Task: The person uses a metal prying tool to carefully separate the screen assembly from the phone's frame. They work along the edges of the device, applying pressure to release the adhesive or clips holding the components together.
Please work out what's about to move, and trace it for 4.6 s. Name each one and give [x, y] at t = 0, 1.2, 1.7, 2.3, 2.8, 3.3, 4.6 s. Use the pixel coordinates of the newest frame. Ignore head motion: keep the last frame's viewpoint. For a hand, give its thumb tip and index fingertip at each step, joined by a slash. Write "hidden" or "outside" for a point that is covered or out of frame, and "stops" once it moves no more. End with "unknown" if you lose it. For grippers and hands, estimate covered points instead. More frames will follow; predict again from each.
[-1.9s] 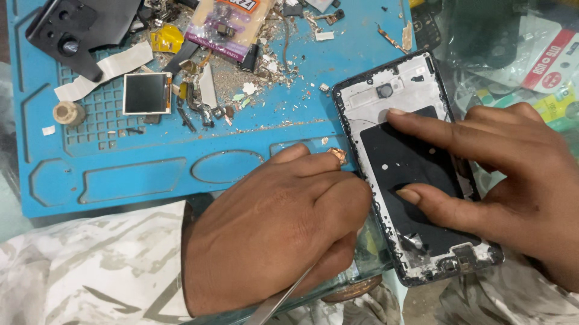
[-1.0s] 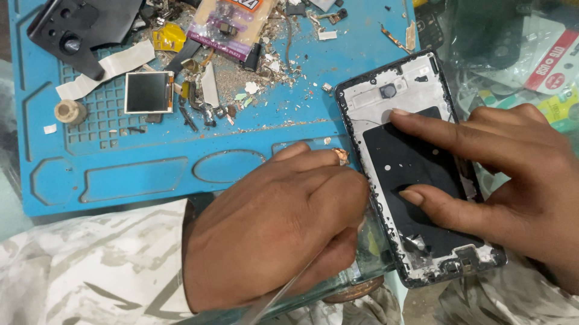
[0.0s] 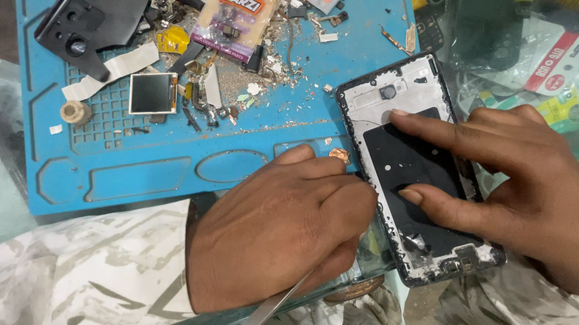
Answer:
disassembled phone frame: [420, 169] [417, 167] [417, 166] [417, 168] [417, 168] [418, 166] [404, 162]
metal tweezers: [293, 289] [293, 288] [293, 284] [294, 287] [294, 282] [295, 286] [328, 279]
left hand: [352, 249]/[346, 232] [348, 251]/[344, 232] [353, 257]/[340, 237] [355, 252]/[347, 233] [354, 247]/[342, 232] [352, 258]/[343, 238] [375, 274]/[366, 258]
right hand: [408, 203]/[402, 119] [409, 202]/[400, 116] [409, 201]/[399, 115] [407, 202]/[398, 118] [411, 204]/[401, 117] [409, 201]/[401, 116] [389, 241]/[395, 196]

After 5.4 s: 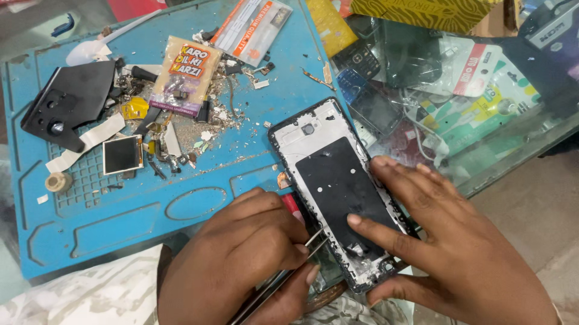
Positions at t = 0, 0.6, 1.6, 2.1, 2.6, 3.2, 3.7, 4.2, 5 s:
disassembled phone frame: [342, 193] [322, 185] [325, 173] stops
metal tweezers: [271, 286] [259, 294] [244, 295] [262, 304] [250, 304] [250, 306] [251, 304] [253, 304] [244, 302]
left hand: [311, 278]/[293, 265] [291, 274]/[282, 257] [294, 256]/[280, 247] [305, 278]/[291, 265] [303, 280]/[284, 268] [305, 282]/[285, 271] [304, 287]/[287, 272] [303, 278]/[285, 266] [303, 281]/[285, 266]
right hand: [370, 308]/[346, 216] [363, 293]/[334, 218] [347, 277]/[330, 212] [345, 282]/[330, 211] stops

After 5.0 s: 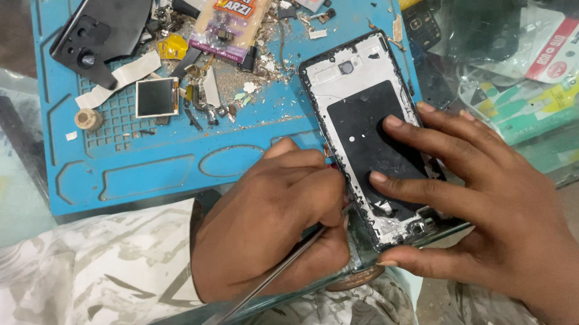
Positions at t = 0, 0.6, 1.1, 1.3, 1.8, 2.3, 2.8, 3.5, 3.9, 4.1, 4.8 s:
metal tweezers: [280, 268] [286, 277] [288, 278] [289, 278] [288, 277] [282, 270] [279, 266] [279, 271] [265, 253] [298, 281] [224, 219]
left hand: [345, 256]/[330, 237] [347, 264]/[329, 244] [357, 263]/[334, 247] [344, 270]/[328, 249] [344, 263]/[327, 244] [343, 265]/[323, 242] [340, 250]/[320, 232] [343, 259]/[322, 243] [334, 222]/[322, 206] [341, 244]/[326, 231] [308, 184]/[292, 177]
right hand: [384, 265]/[376, 185] [382, 266]/[376, 184] [382, 270]/[377, 184] [382, 268]/[376, 182] [386, 276]/[374, 184] [388, 276]/[373, 183] [386, 276]/[372, 184] [381, 270]/[371, 183] [380, 264]/[372, 183] [382, 264]/[374, 185] [387, 281]/[375, 188]

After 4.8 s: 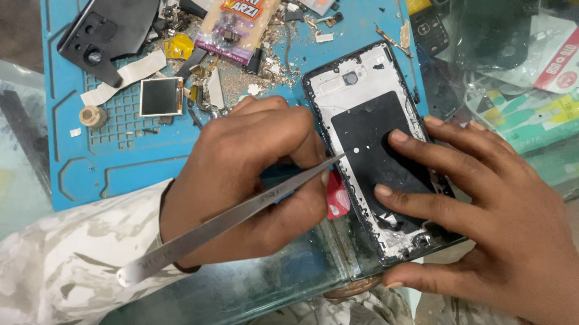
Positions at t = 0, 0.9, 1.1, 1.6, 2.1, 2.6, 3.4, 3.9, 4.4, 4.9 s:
disassembled phone frame: [380, 153] [371, 161] [372, 151] [370, 154] [377, 156] [389, 177] stops
metal tweezers: [235, 218] [239, 233] [250, 227] [263, 239] [235, 222] [282, 251] [250, 233] [248, 243] [250, 243] [247, 234]
left hand: [318, 186]/[303, 179] [287, 206]/[281, 191] [292, 210]/[283, 196] [305, 210]/[295, 203] [298, 201]/[290, 186] [314, 239]/[304, 220] [307, 201]/[293, 187] [311, 214]/[298, 197] [308, 217]/[297, 198] [296, 203]/[281, 191]
right hand: [390, 285]/[381, 193] [361, 256]/[350, 161] [358, 257]/[344, 170] [360, 244]/[347, 164] [365, 243]/[352, 161] [386, 250]/[364, 181] [381, 246]/[363, 182] [379, 249]/[364, 186] [368, 250]/[361, 170] [363, 225]/[345, 175]

